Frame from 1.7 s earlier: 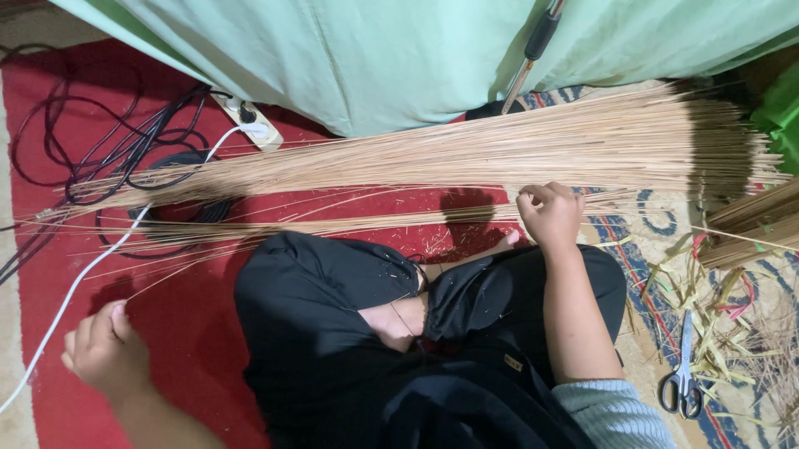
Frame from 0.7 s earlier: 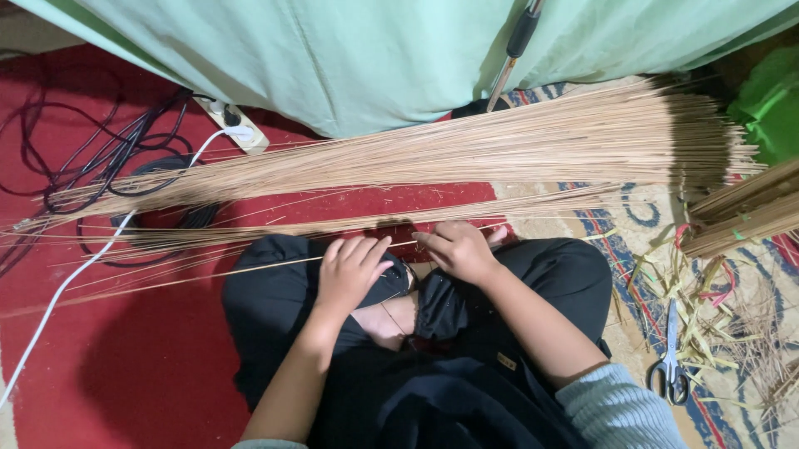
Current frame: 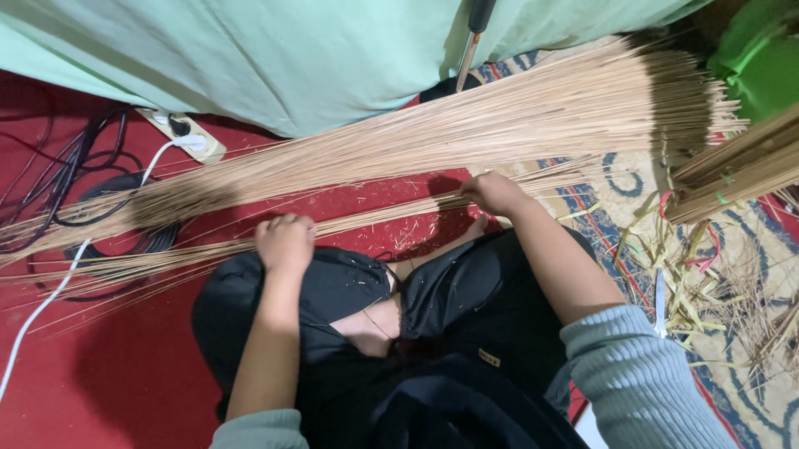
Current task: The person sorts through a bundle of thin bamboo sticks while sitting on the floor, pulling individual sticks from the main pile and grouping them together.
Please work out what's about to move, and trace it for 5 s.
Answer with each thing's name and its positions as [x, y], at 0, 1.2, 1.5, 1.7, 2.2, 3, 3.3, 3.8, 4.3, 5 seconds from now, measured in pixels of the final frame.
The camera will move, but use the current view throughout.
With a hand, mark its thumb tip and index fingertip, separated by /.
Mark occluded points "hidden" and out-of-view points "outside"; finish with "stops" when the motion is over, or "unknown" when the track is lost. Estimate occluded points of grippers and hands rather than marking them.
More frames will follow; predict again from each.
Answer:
thin bamboo stick: hidden hidden hidden hidden hidden hidden hidden [378, 188] [382, 202] [367, 207]
small bundle of bamboo sticks: [337, 226] [364, 223] [365, 223] [365, 222] [363, 225] stops
left hand: [313, 234]/[309, 230] [345, 235]/[341, 224] [346, 236]/[343, 227] [346, 233]/[343, 228] [349, 237]/[343, 230] [346, 217]/[346, 208] [352, 219]/[349, 206] [353, 199]/[353, 195] [362, 213]/[355, 207] [344, 225]/[339, 218]
right hand: [466, 196]/[461, 194] [475, 199]/[467, 197] [472, 196]/[469, 199] [473, 198]/[469, 199] [478, 217]/[468, 199] [455, 194]/[454, 186] [451, 187]/[453, 184] [466, 172]/[466, 167] [442, 185]/[444, 180] [466, 173]/[472, 167]

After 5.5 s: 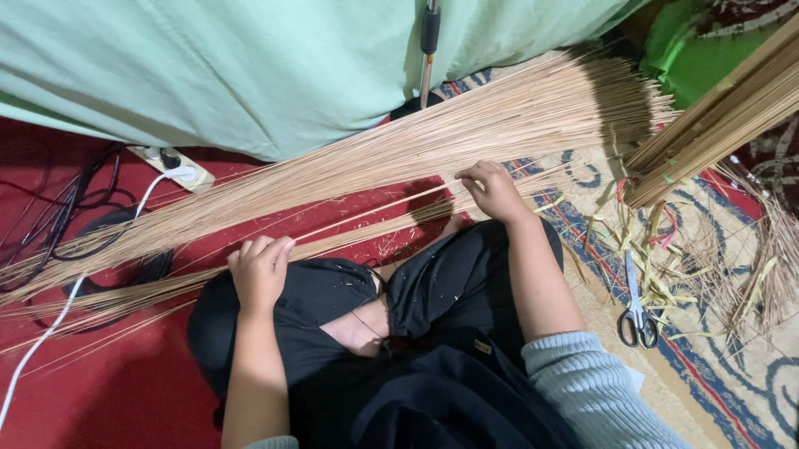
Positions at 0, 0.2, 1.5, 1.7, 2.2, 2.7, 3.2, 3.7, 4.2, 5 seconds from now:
thin bamboo stick: [343, 222] [344, 221] [346, 235] [343, 233] [338, 238] [337, 237] [335, 238] [342, 247] [341, 247] [348, 247]
left hand: [292, 246]/[291, 241] [290, 246]/[289, 242] [326, 246]/[323, 244] [322, 245]/[317, 242] [323, 248]/[319, 243] [322, 246]/[319, 244] [322, 247]/[319, 244] [328, 253]/[327, 251] stops
right hand: [462, 182]/[460, 179] [469, 183]/[456, 178] [410, 219]/[410, 214] [418, 216]/[415, 212] [409, 225]/[405, 221] [407, 223]/[406, 221] [406, 224]/[402, 219] [402, 242]/[397, 236] [404, 239]/[401, 233] [405, 233]/[408, 235]

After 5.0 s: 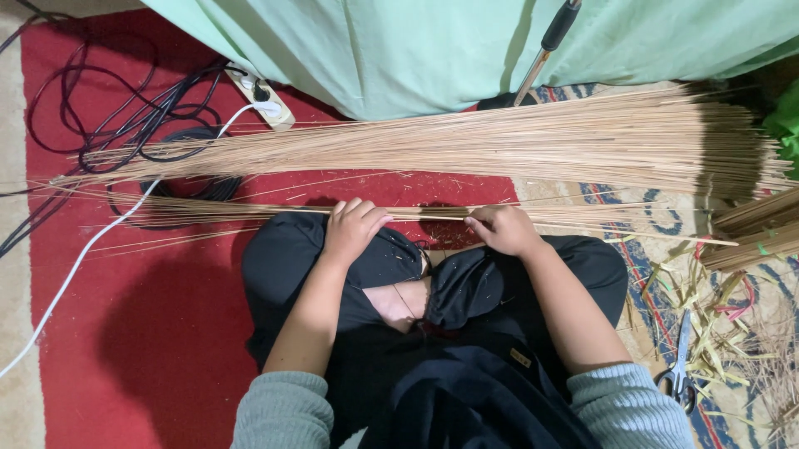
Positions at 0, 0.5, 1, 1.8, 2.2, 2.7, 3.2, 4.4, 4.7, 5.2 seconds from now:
thin bamboo stick: [409, 218] [409, 219] [409, 219] [409, 219] [409, 220] [408, 219] [405, 219] [453, 194] [476, 168] [481, 198]
left hand: [390, 218]/[384, 215] [385, 221]/[379, 220] [380, 220]/[375, 222] [377, 221]/[376, 222] [379, 220]/[377, 221] [380, 220]/[377, 222] [388, 218]/[380, 219] [378, 208]/[377, 206] [308, 192]/[304, 191] [335, 206]/[327, 196]
right hand: [468, 222]/[470, 224] [465, 223]/[466, 225] [464, 226]/[464, 224] [463, 226]/[463, 224] [463, 227]/[463, 225] [463, 226]/[463, 224] [464, 225]/[465, 223] [487, 201]/[476, 193] [568, 186]/[563, 183] [501, 206]/[494, 201]

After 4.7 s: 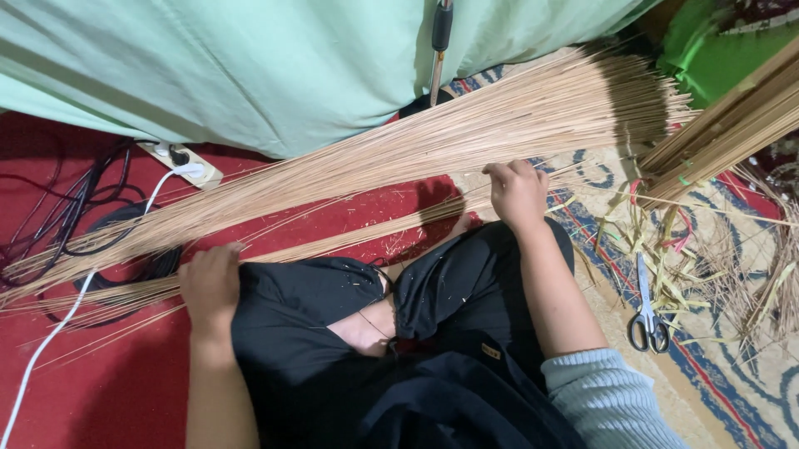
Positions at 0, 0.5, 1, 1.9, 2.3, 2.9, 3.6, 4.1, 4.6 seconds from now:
thin bamboo stick: [399, 182] [412, 209] [398, 193] hidden hidden hidden hidden hidden hidden
small bundle of bamboo sticks: [341, 241] [341, 241] [341, 241] [348, 255] [350, 251] [362, 231] stops
left hand: [240, 250]/[236, 250] [267, 259]/[256, 250] [295, 238]/[291, 239] [328, 271]/[328, 251] [340, 263]/[332, 252] [331, 232]/[322, 230] [322, 222]/[320, 223] [350, 217]/[337, 213] [304, 226]/[290, 231]
right hand: [492, 175]/[487, 173] [433, 212]/[426, 209] [443, 186]/[443, 184] [479, 227]/[468, 203] [471, 229]/[472, 213] [467, 189]/[466, 179] [460, 180]/[461, 172] [440, 185]/[443, 182] [466, 174]/[467, 172]

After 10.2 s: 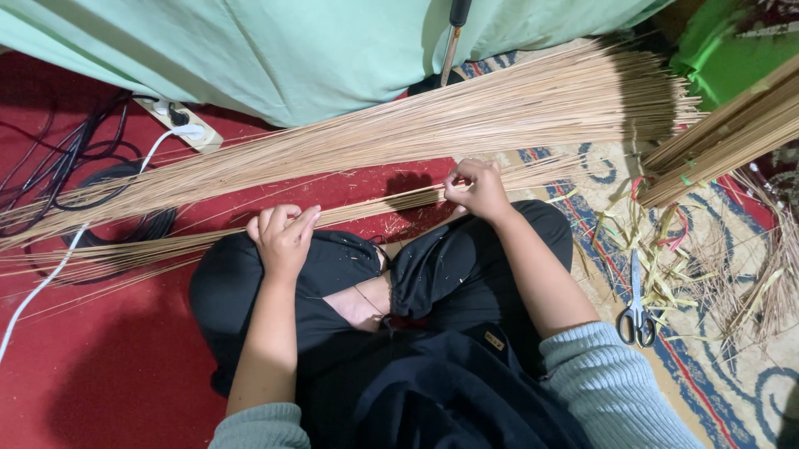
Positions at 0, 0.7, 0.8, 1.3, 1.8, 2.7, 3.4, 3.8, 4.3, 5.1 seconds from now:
thin bamboo stick: [358, 203] [357, 199] [357, 199] [359, 203] [359, 202] [362, 204] [354, 187] [353, 172] [371, 234] [385, 216]
left hand: [315, 215]/[318, 212] [311, 213]/[313, 209] [312, 213]/[314, 209] [315, 214]/[316, 210] [314, 212]/[315, 209] [323, 217]/[323, 215] [189, 238]/[188, 244] [65, 302]/[74, 292] [358, 240]/[350, 236] [328, 232]/[327, 233]
right hand: [443, 187]/[447, 185] [452, 184]/[444, 181] [454, 175]/[446, 171] [459, 167]/[453, 164] [440, 185]/[437, 181] [446, 197]/[441, 190] [501, 181]/[494, 182] [501, 186]/[495, 185] [401, 228]/[389, 225] [470, 201]/[466, 197]

